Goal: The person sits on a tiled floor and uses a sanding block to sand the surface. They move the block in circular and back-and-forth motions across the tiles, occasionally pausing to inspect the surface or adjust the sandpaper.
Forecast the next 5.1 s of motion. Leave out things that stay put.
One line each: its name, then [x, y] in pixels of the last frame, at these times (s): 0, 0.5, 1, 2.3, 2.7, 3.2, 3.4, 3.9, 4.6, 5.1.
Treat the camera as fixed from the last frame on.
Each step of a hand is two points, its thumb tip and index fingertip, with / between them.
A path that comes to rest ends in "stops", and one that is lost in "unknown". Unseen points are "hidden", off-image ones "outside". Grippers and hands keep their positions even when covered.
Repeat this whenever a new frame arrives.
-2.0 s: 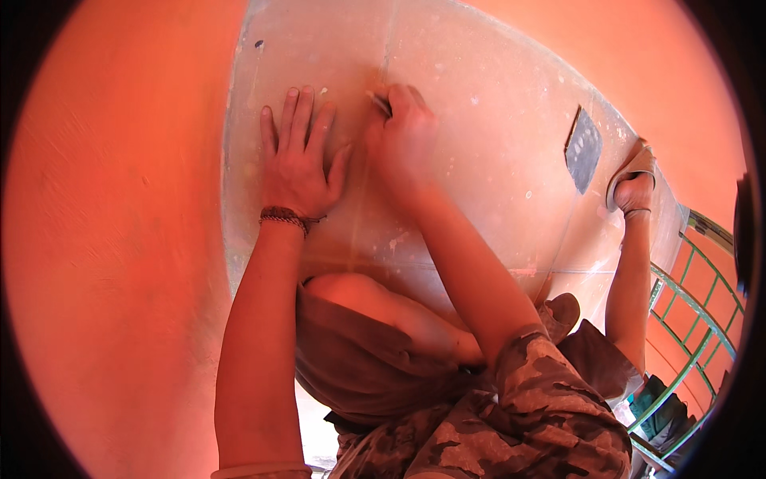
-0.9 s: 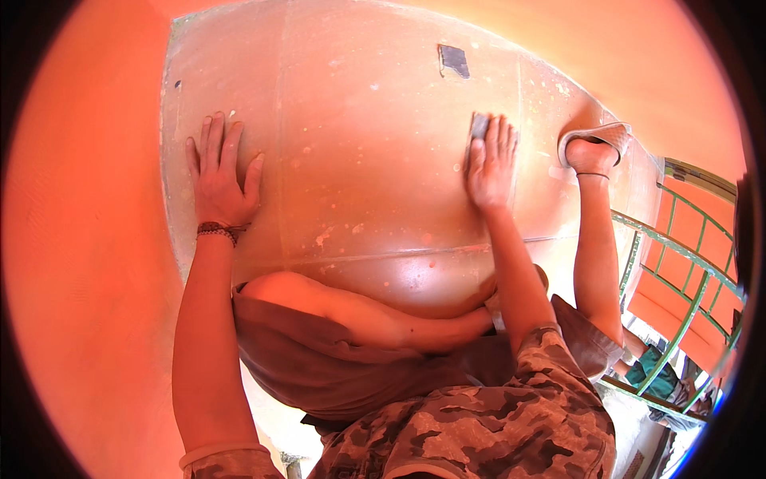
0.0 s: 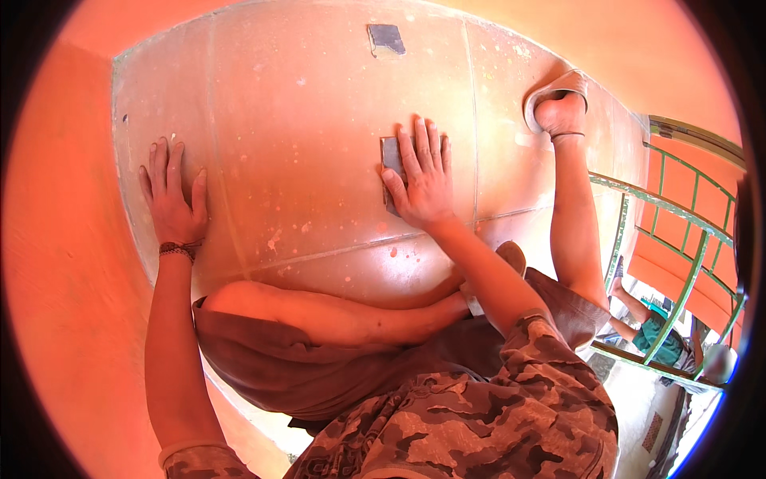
large gray rectangular sanding pad: [397, 174] [406, 158] [428, 171] [425, 196] [461, 164] [451, 154] [426, 151] [384, 167] [364, 154] [354, 151]
right hand: [392, 152]/[414, 111] [417, 136]/[442, 104] [409, 183]/[433, 145] [430, 178]/[453, 142] [441, 155]/[469, 127] [413, 167]/[442, 133] [404, 147]/[438, 115] [378, 153]/[415, 122] [363, 135]/[393, 96] [349, 135]/[379, 89]

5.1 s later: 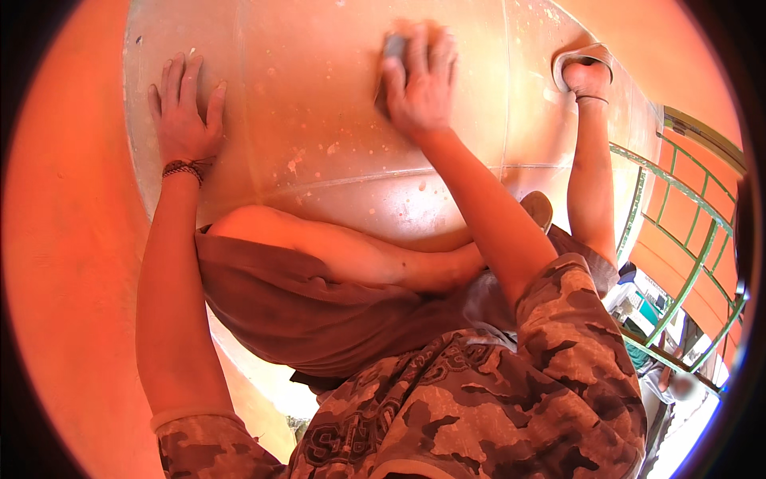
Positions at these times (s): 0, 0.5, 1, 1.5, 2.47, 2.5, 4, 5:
large gray rectangular sanding pad: [395, 72] [393, 78] [399, 84] [407, 79] [477, 20] [469, 17] [380, 23] [408, 106]
left hand: [220, 88]/[199, 57] [218, 88]/[197, 56] [214, 89]/[196, 56] [215, 91]/[194, 59] [214, 94]/[195, 62] [214, 94]/[194, 62] [220, 88]/[200, 57] [430, 78]/[403, 26]
right hand: [386, 61]/[418, 23] [377, 76]/[405, 33] [389, 68]/[406, 19] [387, 65]/[404, 18] [413, 37]/outside [411, 34]/outside [373, 5]/outside [496, 93]/[519, 82]

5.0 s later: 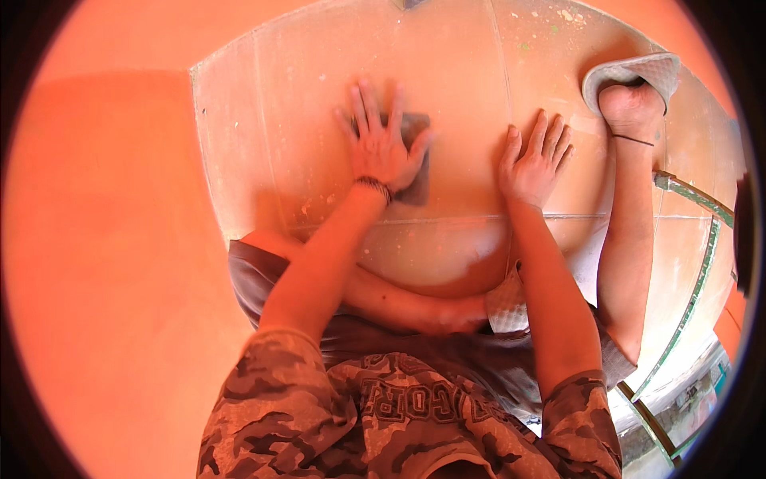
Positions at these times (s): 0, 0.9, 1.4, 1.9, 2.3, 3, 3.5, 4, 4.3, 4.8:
large gray rectangular sanding pad: [408, 156] [452, 207] [445, 120] [461, 197] [429, 206] [416, 167] [406, 140] [385, 122] [393, 118] [374, 84]
left hand: [430, 124]/[393, 78] [474, 168]/[436, 118] [461, 84]/[410, 48] [483, 157]/[447, 111] [452, 168]/[413, 124] unknown
right hand: [515, 128]/[545, 110] [514, 132]/[544, 114] [526, 129]/[537, 112] [539, 133]/[551, 112] [538, 137]/[551, 114] [537, 134]/[549, 112] [533, 132]/[544, 110] stops

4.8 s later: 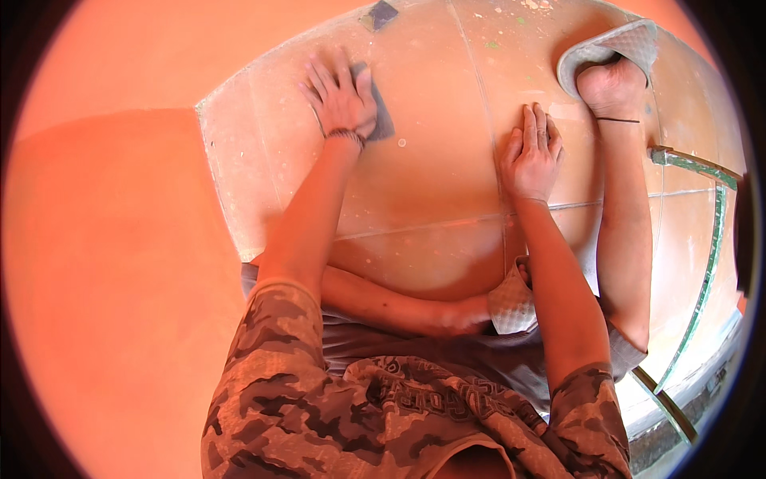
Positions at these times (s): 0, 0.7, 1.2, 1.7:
large gray rectangular sanding pad: [365, 104] [379, 163] [349, 170] [391, 210]
left hand: [367, 71]/[338, 49] [388, 138]/[349, 109] [325, 139]/[283, 140] [380, 180]/[341, 169]

